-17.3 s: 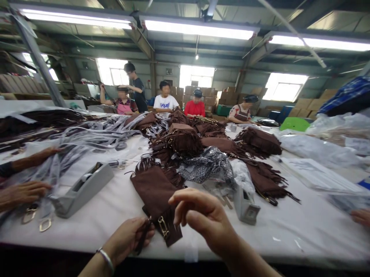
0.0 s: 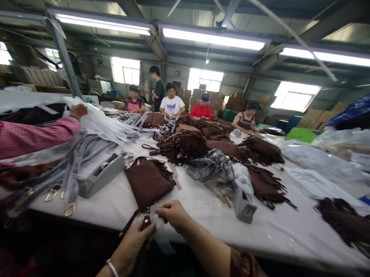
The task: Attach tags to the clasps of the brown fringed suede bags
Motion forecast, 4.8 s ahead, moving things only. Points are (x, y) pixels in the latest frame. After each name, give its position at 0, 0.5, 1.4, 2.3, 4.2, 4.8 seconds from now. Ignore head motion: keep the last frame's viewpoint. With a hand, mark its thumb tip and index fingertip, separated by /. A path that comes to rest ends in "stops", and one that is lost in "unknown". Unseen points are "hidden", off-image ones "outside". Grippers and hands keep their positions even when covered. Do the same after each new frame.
small translucent plastic wrap piece: (163, 237) (171, 240) (162, 262) (161, 260) (158, 246) (155, 255)
left hand: (157, 223)/(155, 224) (146, 250)/(147, 255) (153, 224)/(151, 228) (158, 234)/(156, 237) (155, 228)/(155, 228) (157, 229)/(156, 230)
right hand: (156, 210)/(158, 214) (162, 228)/(169, 230) (155, 249)/(154, 248) (157, 258)/(156, 241) (157, 265)/(157, 269) (160, 242)/(157, 247)

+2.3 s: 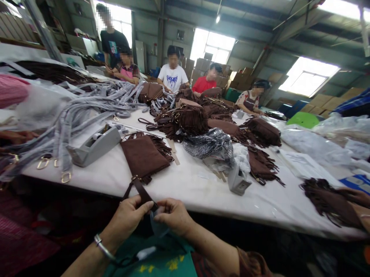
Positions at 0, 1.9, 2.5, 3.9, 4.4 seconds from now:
small translucent plastic wrap piece: (158, 222) (155, 212) (153, 219) stops
right hand: (154, 221)/(153, 207) (155, 232)/(154, 234) (157, 208)/(154, 213) (151, 212)/(153, 215) (152, 211)/(145, 209)

